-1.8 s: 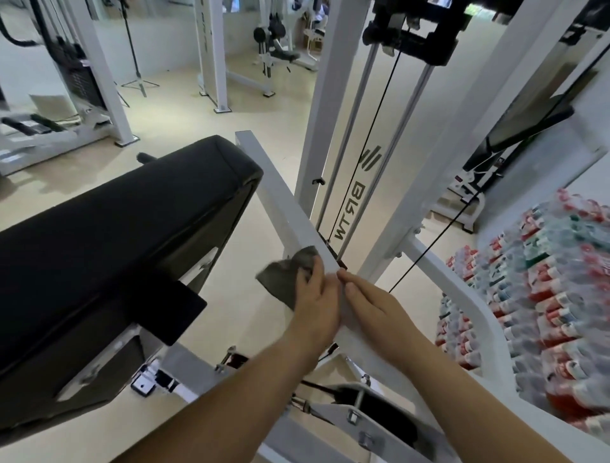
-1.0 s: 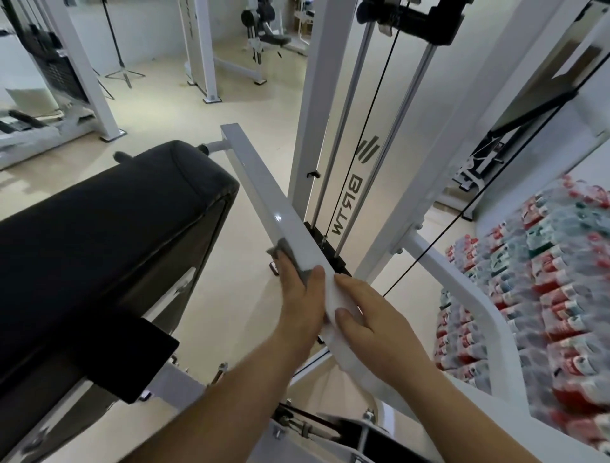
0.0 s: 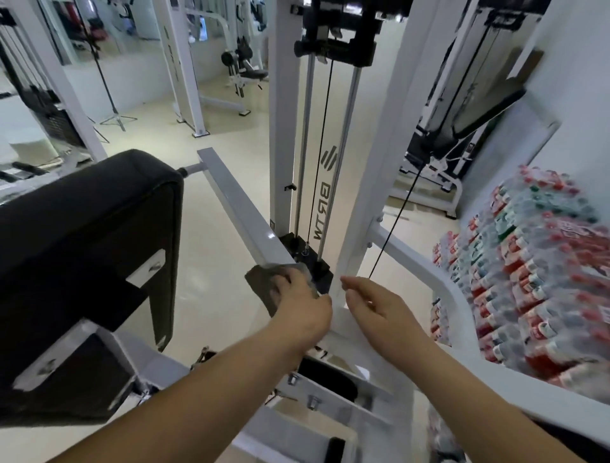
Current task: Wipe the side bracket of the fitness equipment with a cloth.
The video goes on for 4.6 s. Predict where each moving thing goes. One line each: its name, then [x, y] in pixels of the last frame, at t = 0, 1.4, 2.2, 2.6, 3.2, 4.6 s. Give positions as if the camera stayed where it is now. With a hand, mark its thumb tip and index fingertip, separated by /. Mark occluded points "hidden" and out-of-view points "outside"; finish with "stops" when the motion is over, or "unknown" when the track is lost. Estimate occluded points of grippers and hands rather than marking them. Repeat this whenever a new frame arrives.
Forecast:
grey cleaning cloth: [274, 284] [321, 319] [483, 366] [547, 387] [386, 371] outside
left hand: [326, 294]/[298, 269] [293, 302]/[278, 273] [411, 342]/[413, 312] [436, 356]/[446, 331] [323, 419]/[345, 378] outside
right hand: [350, 291]/[338, 273] [313, 333]/[300, 286] [484, 374]/[468, 336] [552, 391]/[536, 367] [407, 376]/[388, 365] outside

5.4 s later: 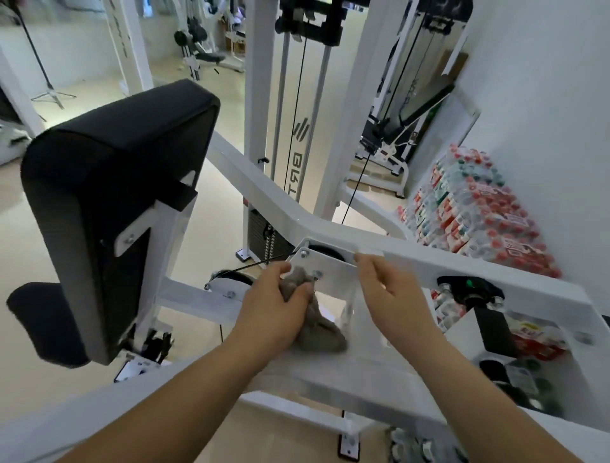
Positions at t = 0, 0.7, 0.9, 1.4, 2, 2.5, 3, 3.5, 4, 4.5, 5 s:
grey cleaning cloth: [311, 313] [303, 272] [288, 278] [323, 268] [325, 264] [332, 270] [288, 263] [292, 269] [361, 263] [355, 345] [275, 360]
left hand: [308, 279]/[301, 265] [307, 265]/[289, 261] [289, 264]/[284, 261] [340, 267]/[329, 255] [344, 259]/[321, 247] [351, 265]/[330, 254] [301, 253]/[281, 253] [305, 261]/[286, 251] [370, 271]/[370, 253] [351, 353]/[341, 324] [274, 384]/[267, 343]
right hand: [362, 259]/[349, 272] [329, 239]/[329, 224] [328, 238]/[327, 226] [335, 232]/[327, 241] [343, 233]/[325, 229] [346, 232]/[326, 230] [324, 228]/[330, 239] [321, 230]/[331, 238] [334, 229]/[337, 245] [325, 282]/[312, 276] [282, 330]/[275, 325]

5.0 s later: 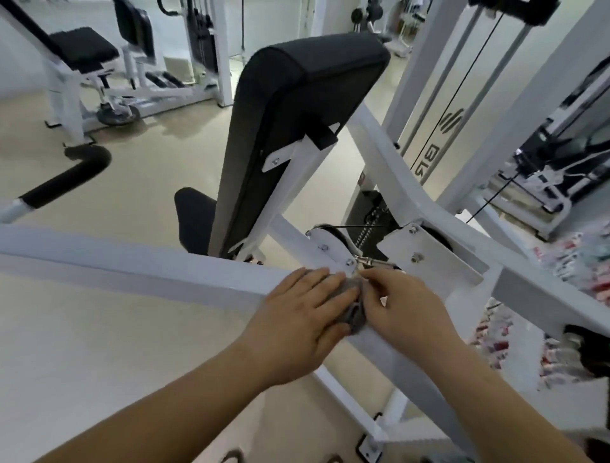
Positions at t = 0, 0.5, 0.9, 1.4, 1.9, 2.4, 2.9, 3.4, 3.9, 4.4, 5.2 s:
grey cleaning cloth: [350, 305] [247, 267] [181, 256] [28, 230] [15, 234] outside [23, 231] [103, 295] [270, 280] [261, 282] [111, 258]
left hand: [342, 322]/[347, 288] [245, 283]/[255, 261] [165, 259]/[177, 250] [16, 223]/[17, 236] outside/[28, 225] outside/[0, 217] outside/[51, 218] [62, 317]/[76, 336] [233, 252]/[264, 243] [231, 250]/[258, 241] [99, 223]/[134, 226]
right hand: [365, 282]/[360, 278] [261, 263]/[252, 262] [207, 256]/[211, 267] [91, 236]/[111, 243] [54, 231]/[72, 231] [38, 225]/[55, 223] [71, 260]/[90, 253] [126, 306]/[149, 287] [245, 263]/[290, 287] [238, 272]/[278, 289] [96, 245]/[127, 264]

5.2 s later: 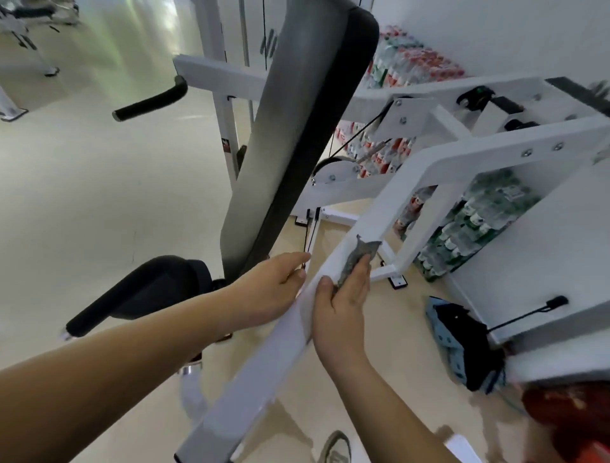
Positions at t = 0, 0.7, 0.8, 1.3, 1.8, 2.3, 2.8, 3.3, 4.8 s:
grey cleaning cloth: [356, 261] [294, 356] [325, 312] [203, 325] [294, 327] [319, 285] [367, 221] [412, 173] [440, 157]
left hand: [303, 268]/[308, 251] [236, 336]/[264, 312] [232, 327]/[257, 304] [199, 311]/[219, 301] [283, 303]/[288, 286] [312, 278]/[317, 280] [370, 222]/[362, 219] [423, 174]/[398, 168] [442, 159]/[431, 147]
right hand: [328, 275]/[368, 250] [260, 361]/[314, 327] [301, 315]/[339, 291] [237, 313]/[199, 312] [321, 303]/[315, 290] [351, 254]/[344, 245] [382, 188]/[375, 183] [432, 159]/[425, 154] [465, 132]/[449, 134]

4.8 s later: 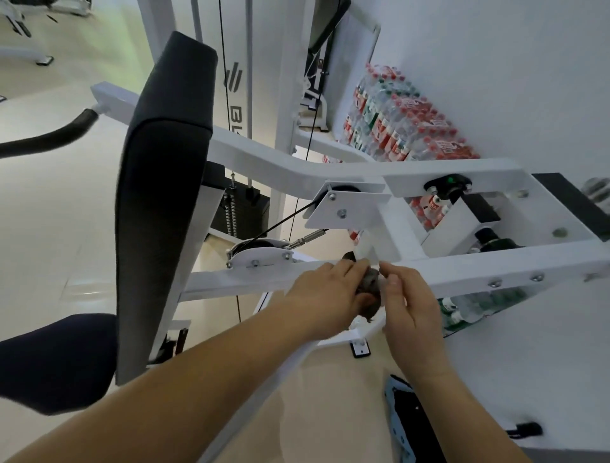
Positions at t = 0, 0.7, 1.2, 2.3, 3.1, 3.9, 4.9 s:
grey cleaning cloth: [369, 286] [329, 263] [345, 252] [324, 277] [237, 279] [218, 274] [264, 252]
left hand: [369, 295]/[362, 265] [330, 259]/[328, 264] [344, 254]/[341, 255] [309, 288]/[322, 261] [224, 306]/[233, 275] [228, 289]/[203, 266] [290, 245]/[257, 252]
right hand: [394, 276]/[377, 266] [358, 222]/[351, 210] [344, 187]/[340, 172] [349, 181]/[348, 173] [254, 252]/[240, 236] [261, 247]/[247, 241] [287, 200]/[300, 210]

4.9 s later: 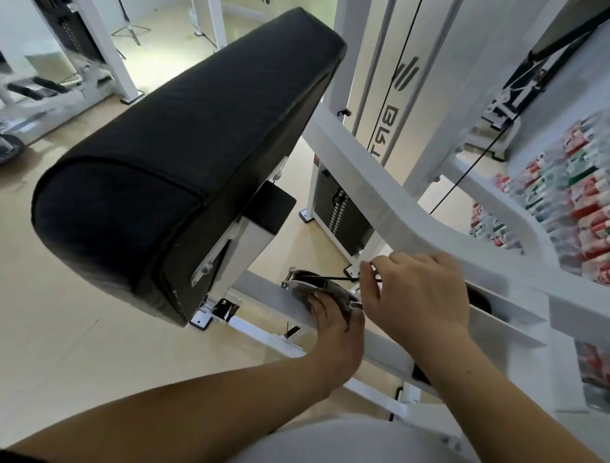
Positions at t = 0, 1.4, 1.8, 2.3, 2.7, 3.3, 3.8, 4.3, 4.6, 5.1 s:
grey cleaning cloth: [322, 296] [402, 355] [415, 358] [465, 366] [492, 372] outside [582, 364] outside outside outside
left hand: [354, 306]/[316, 290] [400, 375]/[401, 337] [410, 358]/[424, 345] [482, 383]/[490, 350] [515, 411]/[521, 344] outside [570, 349]/[590, 295] [597, 422]/outside [603, 414]/[601, 404] outside
right hand: [368, 263]/[383, 280] [493, 282]/[479, 271] [519, 283]/[511, 267] [536, 304]/[512, 274] [535, 303]/[510, 273] outside/[581, 301] outside/[605, 303] outside outside outside

